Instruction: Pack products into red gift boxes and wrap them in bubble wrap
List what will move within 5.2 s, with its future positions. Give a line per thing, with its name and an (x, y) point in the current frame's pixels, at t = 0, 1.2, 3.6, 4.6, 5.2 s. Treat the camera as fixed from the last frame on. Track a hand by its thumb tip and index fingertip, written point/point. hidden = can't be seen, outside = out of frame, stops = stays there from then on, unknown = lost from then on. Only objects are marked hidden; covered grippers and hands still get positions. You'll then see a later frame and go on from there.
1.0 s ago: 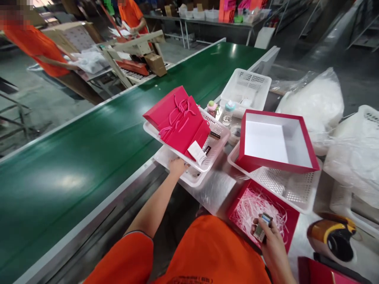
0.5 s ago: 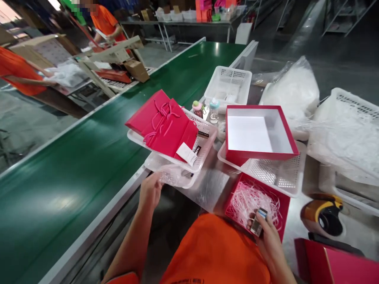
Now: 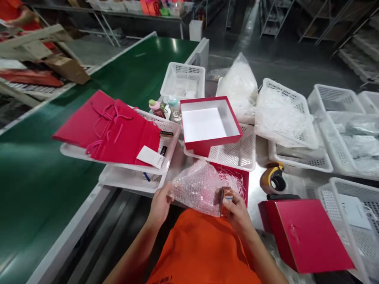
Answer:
small dark product box: (226, 200) (225, 205) (217, 200) (218, 198) (222, 197)
bubble wrap pouch: (197, 188) (211, 190) (228, 195) (220, 195) (223, 191)
red gift box base with paper filler: (230, 183) (230, 183) (230, 183) (230, 183) (224, 190)
left hand: (173, 182)/(175, 189) (214, 203)/(216, 209) (216, 191)/(211, 188) (195, 190)/(195, 190) (199, 201)/(200, 193)
right hand: (221, 200)/(218, 195) (216, 204)/(218, 210) (240, 190)/(242, 181) (223, 200)/(220, 192) (223, 193)/(224, 185)

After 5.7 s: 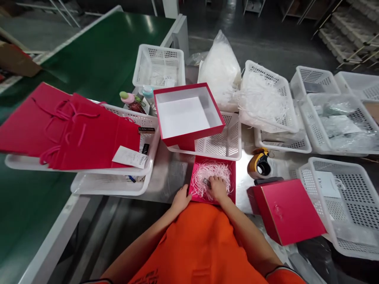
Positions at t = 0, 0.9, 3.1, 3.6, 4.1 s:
small dark product box: (208, 184) hidden (221, 183) (221, 183) hidden
bubble wrap pouch: (210, 183) (210, 187) (221, 179) (221, 179) hidden
left hand: (189, 194)/(191, 188) (202, 191)/(205, 193) unknown
right hand: (209, 186)/(210, 180) (216, 181)/(215, 175) (356, 30)/(348, 17) unknown

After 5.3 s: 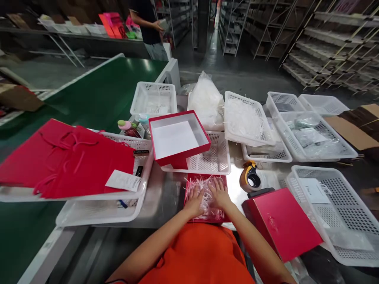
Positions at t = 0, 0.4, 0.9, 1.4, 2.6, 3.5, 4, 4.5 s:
red gift box base with paper filler: (206, 197) (206, 197) (206, 197) (205, 197) (212, 232) (212, 232) (193, 200) (202, 200)
red gift box lid with white lining: (178, 137) (178, 137) (178, 137) (178, 137) (220, 192) (209, 207) (231, 195) (242, 192)
left hand: (202, 209)/(201, 186) (194, 211)/(201, 190) (195, 206)/(196, 193) (183, 191)/(188, 186) (181, 185)/(190, 180) (188, 212)/(188, 209) (182, 219)/(185, 216) (201, 219)/(201, 223)
right hand: (210, 205)/(207, 182) (214, 206)/(212, 187) (213, 205)/(210, 192) (219, 206)/(211, 202) (253, 201)/(245, 183) (227, 201)/(228, 196) (249, 198)/(242, 200) (256, 202)/(243, 203)

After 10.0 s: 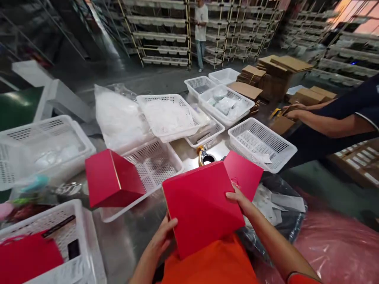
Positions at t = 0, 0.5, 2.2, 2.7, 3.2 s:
red gift box base with paper filler: (203, 213) (209, 220) hidden (195, 181) (195, 181)
red gift box lid with white lining: (203, 205) (209, 209) hidden (195, 180) (195, 180)
left hand: (178, 218)/(180, 203) (179, 222)/(179, 196) outside outside outside
right hand: (225, 194)/(218, 181) (239, 219)/(228, 195) unknown

